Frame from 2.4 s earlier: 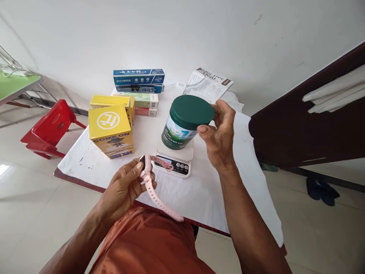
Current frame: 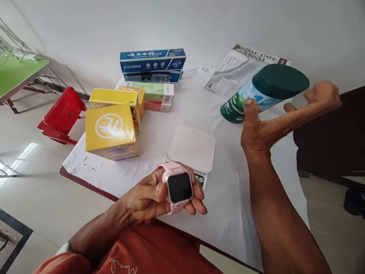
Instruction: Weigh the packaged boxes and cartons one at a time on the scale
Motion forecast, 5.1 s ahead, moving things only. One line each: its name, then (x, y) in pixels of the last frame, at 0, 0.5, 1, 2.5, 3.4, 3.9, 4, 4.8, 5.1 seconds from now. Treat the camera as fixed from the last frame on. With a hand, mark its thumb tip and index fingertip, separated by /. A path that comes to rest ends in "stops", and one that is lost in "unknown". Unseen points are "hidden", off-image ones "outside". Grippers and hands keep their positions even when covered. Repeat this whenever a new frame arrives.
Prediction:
pink smartwatch: (179, 187) (178, 224) (182, 233) (180, 234) (161, 258) (174, 268) (174, 265) (178, 252) (193, 232)
light green toothpaste box: (153, 91) (148, 91) (148, 89) (186, 136) (186, 144) (181, 134) (180, 134) (236, 129) (238, 134)
left hand: (161, 185)/(194, 184) (131, 238)/(198, 213) (120, 248)/(198, 213) (180, 259)/(186, 219) outside/(172, 235) outside/(181, 239) outside/(181, 237) outside/(184, 226) outside/(192, 215)

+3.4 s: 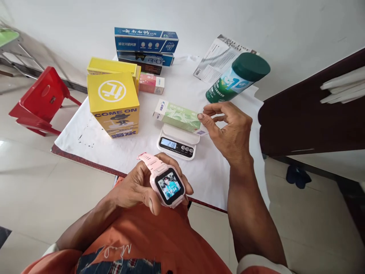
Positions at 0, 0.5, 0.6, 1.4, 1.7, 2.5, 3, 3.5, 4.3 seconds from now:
pink smartwatch: (169, 186) (174, 187) (173, 185) (182, 177) (190, 175) (167, 176) (160, 173) (173, 215) (171, 163)
light green toothpaste box: (180, 117) (175, 113) (174, 113) (219, 110) (220, 113) (229, 112) stops
pink toothpaste box: (150, 84) (150, 84) (150, 84) (150, 84) (150, 84) (147, 80) (156, 79) (189, 87) (192, 121)
left hand: (157, 210)/(176, 174) (164, 212)/(184, 174) (165, 210)/(184, 173) (177, 199)/(186, 162) (197, 199)/(189, 164) (162, 213)/(167, 163) (142, 191)/(162, 155) (162, 166)/(185, 176) (178, 165)/(175, 160)
right hand: (199, 114)/(200, 112) (175, 125)/(180, 109) (176, 123)/(181, 109) (213, 117)/(227, 105) (217, 115)/(222, 107) (146, 91)/(153, 76) (157, 91)/(164, 78) (189, 100)/(199, 88) (191, 133)/(200, 117)

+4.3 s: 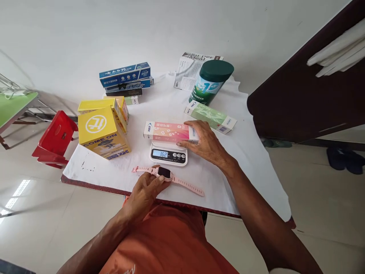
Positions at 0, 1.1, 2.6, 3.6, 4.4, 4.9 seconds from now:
pink toothpaste box: (170, 132) (185, 132) (219, 102) (223, 92) (214, 91) (214, 91)
yellow carton with round white logo: (103, 132) (103, 132) (103, 132) (103, 132) (103, 132) (146, 114)
left hand: (164, 174)/(165, 170) (170, 183)/(170, 172) (199, 108)/(208, 95) (211, 110)/(213, 82) (113, 140)/(54, 125) (151, 135)/(89, 86)
right hand: (176, 142)/(182, 125) (228, 121)/(220, 132) (246, 111)/(236, 115) (224, 116)/(226, 117) (222, 119)/(224, 120) (224, 115)/(225, 117)

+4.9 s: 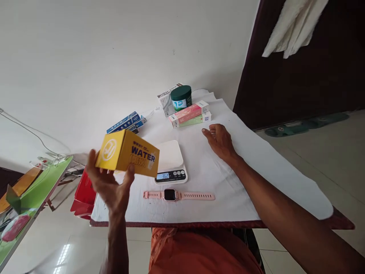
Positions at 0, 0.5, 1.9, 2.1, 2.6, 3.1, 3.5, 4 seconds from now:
yellow carton with round white logo: (128, 153) (158, 141) (146, 114) (149, 112) (151, 103) stops
left hand: (132, 166)/(93, 151) (162, 150)/(138, 130) (151, 116)/(134, 110) (156, 112)/(142, 107) (159, 101)/(145, 99) (168, 103)/(147, 93) (125, 151)/(87, 152) unknown
right hand: (202, 130)/(206, 130) (202, 130)/(206, 130) (192, 155)/(198, 165) (193, 155)/(200, 165) (199, 155)/(203, 161) unknown

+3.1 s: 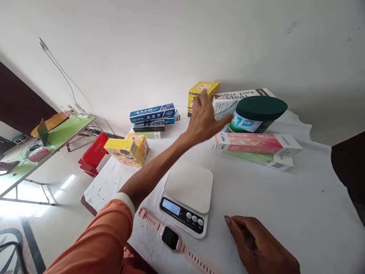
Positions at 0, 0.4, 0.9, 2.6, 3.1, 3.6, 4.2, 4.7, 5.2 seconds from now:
flat yellow snack box: (124, 151) (124, 151) hidden hidden (199, 111) (215, 112) (218, 113) stops
small orange box: (139, 142) (139, 142) (139, 142) (139, 142) (139, 142) (139, 142) (135, 144) (139, 147) (188, 175)
left hand: (232, 113)/(207, 84) (140, 149)/(96, 135) unknown

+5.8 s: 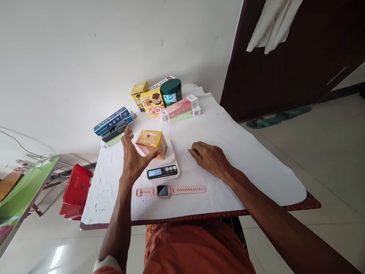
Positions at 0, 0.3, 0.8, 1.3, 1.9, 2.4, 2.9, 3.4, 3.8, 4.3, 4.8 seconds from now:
small orange box: (152, 144) (156, 144) (145, 113) (156, 115) stops
blue toothpaste box: (111, 121) (111, 121) (111, 121) (111, 121) (113, 118) (131, 132) (157, 149) (155, 150) (159, 144) (191, 118) (188, 119)
left hand: (160, 151)/(131, 124) (155, 154)/(156, 131) (144, 118)/(138, 108) (158, 118)/(152, 107) (117, 126)/(111, 121) (127, 143)/(122, 132) (153, 160)/(147, 141) (152, 153)/(144, 134) (155, 150)/(154, 140) (187, 124)/(187, 117) (142, 122)/(136, 114)
right hand: (190, 149)/(193, 155) (191, 149)/(193, 155) (191, 149)/(194, 155) (192, 149)/(197, 157) (192, 149)/(197, 155) (192, 150)/(196, 156) (192, 150)/(196, 156) (185, 158)/(193, 163) (190, 151)/(196, 158) stops

